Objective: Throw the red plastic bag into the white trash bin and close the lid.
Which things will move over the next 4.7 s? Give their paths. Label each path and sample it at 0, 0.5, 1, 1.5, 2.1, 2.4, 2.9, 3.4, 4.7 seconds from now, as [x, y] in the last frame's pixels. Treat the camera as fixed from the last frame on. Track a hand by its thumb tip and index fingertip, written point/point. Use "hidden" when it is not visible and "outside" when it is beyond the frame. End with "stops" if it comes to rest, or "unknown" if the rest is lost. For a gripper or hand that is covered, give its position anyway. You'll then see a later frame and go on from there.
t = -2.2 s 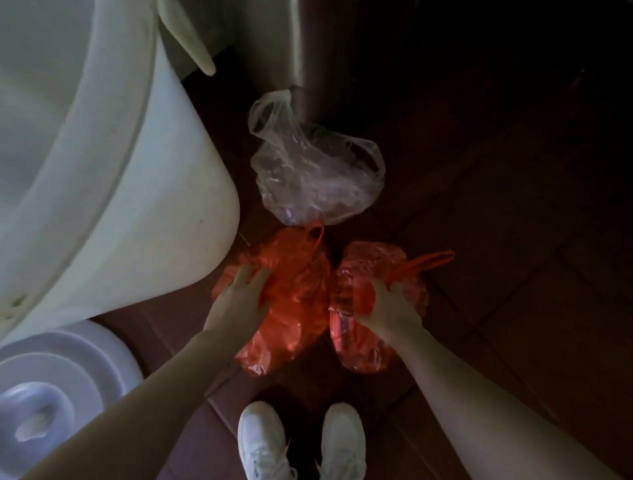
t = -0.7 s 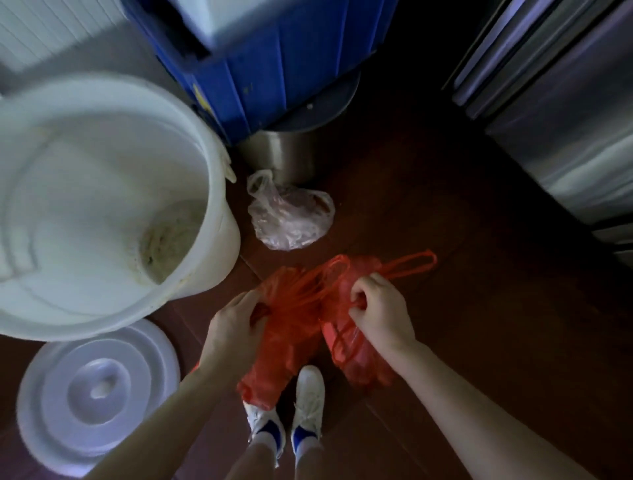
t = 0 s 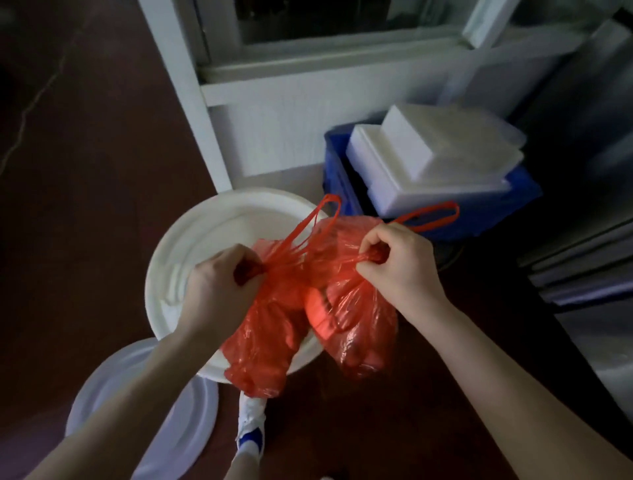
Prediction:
red plastic bag: [267, 317] [219, 280] [233, 289] [222, 305] [222, 305] hidden hidden hidden hidden
red plastic bag: [356, 302] [279, 289] [276, 294] [272, 297] [272, 297] [272, 297] hidden hidden hidden
round white bin lid: [143, 411] [143, 411] [143, 411] [143, 411] [143, 411] [143, 411] [143, 411] [138, 419] [161, 296]
left hand: [260, 281]/[260, 267] [206, 265]/[206, 258] [218, 274]/[226, 265] [159, 303]/[162, 290] outside/[8, 464] outside [112, 462]/[97, 455] [110, 461]/[93, 455] [100, 331]/[81, 304]
right hand: [365, 268]/[365, 256] [273, 261]/[271, 256] [271, 270]/[269, 268] [208, 288]/[202, 278] [77, 419]/[63, 408] [71, 449]/[60, 437] [133, 425]/[119, 414] [134, 412]/[127, 411] [166, 285]/[151, 281]

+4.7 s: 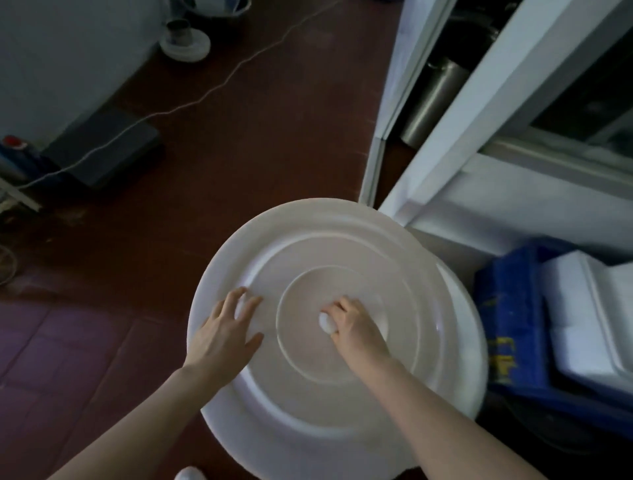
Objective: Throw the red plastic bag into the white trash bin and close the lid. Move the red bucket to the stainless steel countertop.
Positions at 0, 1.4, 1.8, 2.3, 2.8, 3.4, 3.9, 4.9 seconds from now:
round white bin lid: [326, 332] [386, 346] stops
left hand: [263, 332]/[260, 295] [244, 351]/[241, 316] outside unknown
right hand: [334, 322]/[321, 307] [327, 322]/[323, 301] outside unknown

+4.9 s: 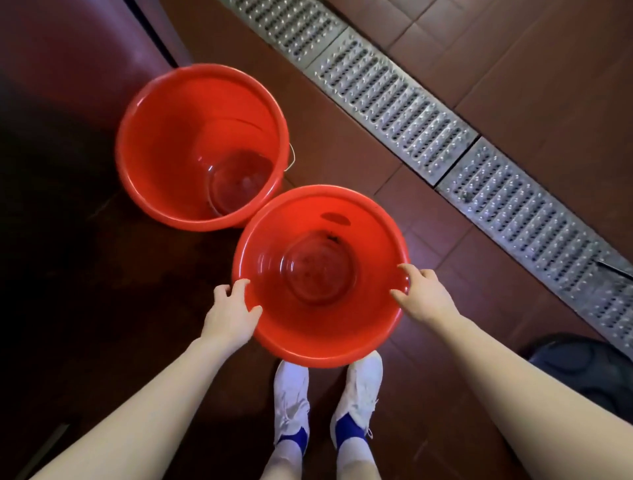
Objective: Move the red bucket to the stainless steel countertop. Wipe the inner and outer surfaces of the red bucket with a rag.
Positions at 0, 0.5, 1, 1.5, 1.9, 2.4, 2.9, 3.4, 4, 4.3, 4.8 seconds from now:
red plastic bucket: [320, 275] [353, 275] outside hidden hidden hidden hidden hidden hidden hidden hidden
left hand: [258, 306]/[246, 280] [279, 302]/[281, 273] outside unknown
right hand: [391, 292]/[400, 265] [450, 285]/[433, 253] outside unknown

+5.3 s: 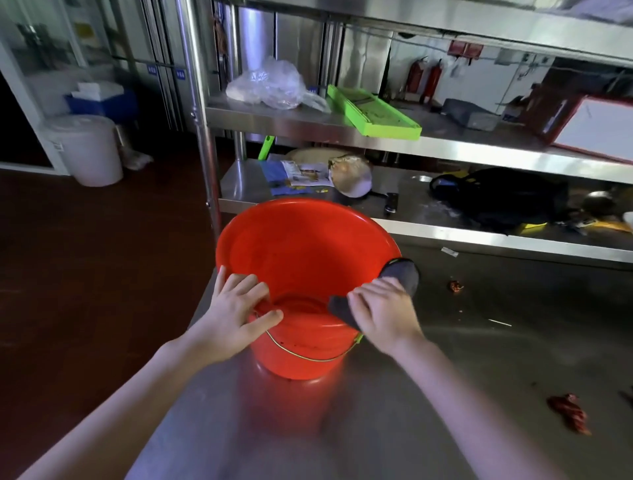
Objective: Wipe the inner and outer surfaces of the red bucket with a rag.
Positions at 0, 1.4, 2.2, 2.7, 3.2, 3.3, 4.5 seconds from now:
red plastic bucket: [308, 284] [309, 282] [303, 287] [307, 290] [309, 288] [310, 289] [296, 296]
dark gray and yellow rag: [381, 292] [370, 298] [385, 279] [366, 308] [383, 289] [364, 316] [381, 280]
left hand: [278, 307]/[265, 309] [277, 311]/[269, 298] [295, 328]/[281, 315] [299, 337]/[280, 323] [276, 317]/[270, 297] [294, 332]/[283, 303] [241, 326]/[238, 305]
right hand: [353, 287]/[357, 306] [333, 296]/[335, 312] [372, 284]/[371, 297] [321, 313]/[326, 323] [346, 291]/[357, 312] [309, 308]/[321, 332] [379, 290]/[379, 306]

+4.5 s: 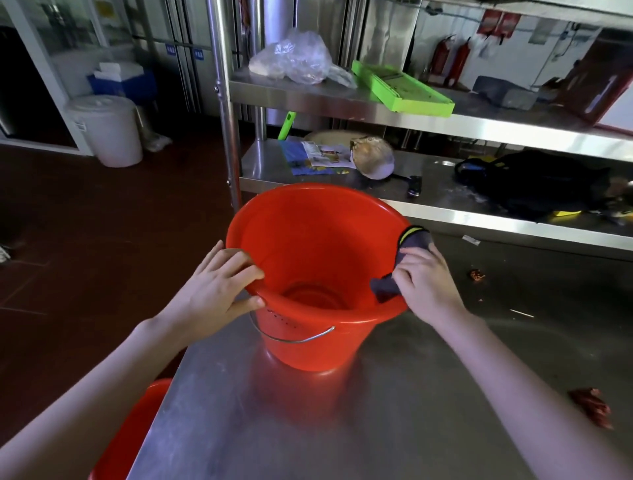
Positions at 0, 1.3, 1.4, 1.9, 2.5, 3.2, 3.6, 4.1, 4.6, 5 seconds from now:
red plastic bucket: [318, 274] [332, 270] [333, 270] [330, 274] [333, 279] [338, 282] [307, 274] [301, 289] [290, 276] [286, 271]
dark gray and yellow rag: [404, 262] [412, 267] [414, 263] [395, 290] [385, 309] [385, 327] [352, 346] [319, 371] [326, 349] [306, 334]
left hand: [264, 300]/[260, 280] [277, 282]/[276, 262] [280, 282]/[282, 265] [276, 297]/[272, 275] [324, 325]/[303, 308] [313, 326]/[297, 308] [231, 286]/[221, 257] [215, 345]/[223, 300] [228, 343]/[226, 314] [234, 341]/[226, 318]
right hand: [402, 271]/[401, 288] [398, 271]/[405, 291] [413, 265]/[414, 284] [371, 292]/[372, 306] [339, 299]/[345, 321] [324, 306]/[330, 327] [273, 372]/[288, 353] [350, 397]/[341, 380] [306, 375]/[303, 345] [283, 347]/[283, 326]

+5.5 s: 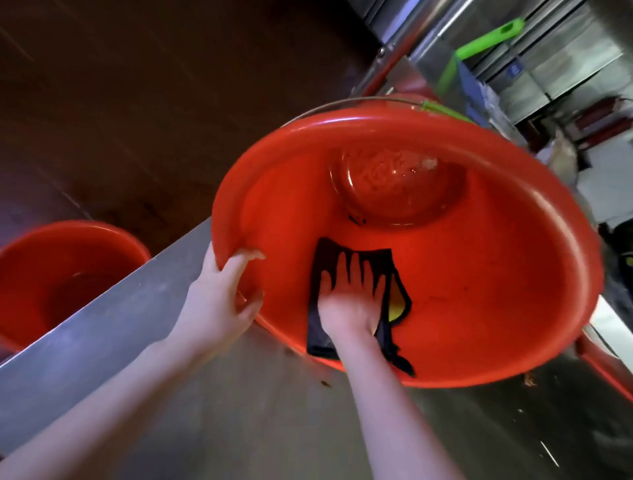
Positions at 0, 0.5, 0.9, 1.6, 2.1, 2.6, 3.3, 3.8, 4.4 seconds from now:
red plastic bucket: [404, 242] [420, 253] [434, 263] [418, 247] [433, 273] [433, 278] [436, 275] [448, 284] [466, 313]
dark gray and yellow rag: [354, 302] [330, 299] [368, 279] [358, 258] [394, 285] [341, 304] [362, 295] [388, 282] [379, 321]
left hand: [259, 296]/[264, 259] [272, 300]/[279, 266] [271, 299]/[285, 277] [276, 290]/[294, 276] [288, 301]/[289, 274] [300, 328]/[290, 303] [304, 325]/[292, 303] [290, 268]/[300, 247] [312, 346]/[315, 336]
right hand: [329, 273]/[347, 253] [301, 276]/[319, 247] [353, 251]/[369, 242] [345, 231]/[360, 222] [370, 258]/[385, 244] [322, 282]/[336, 254] [348, 266]/[365, 248] [367, 257]/[379, 241] [365, 291]/[380, 272]

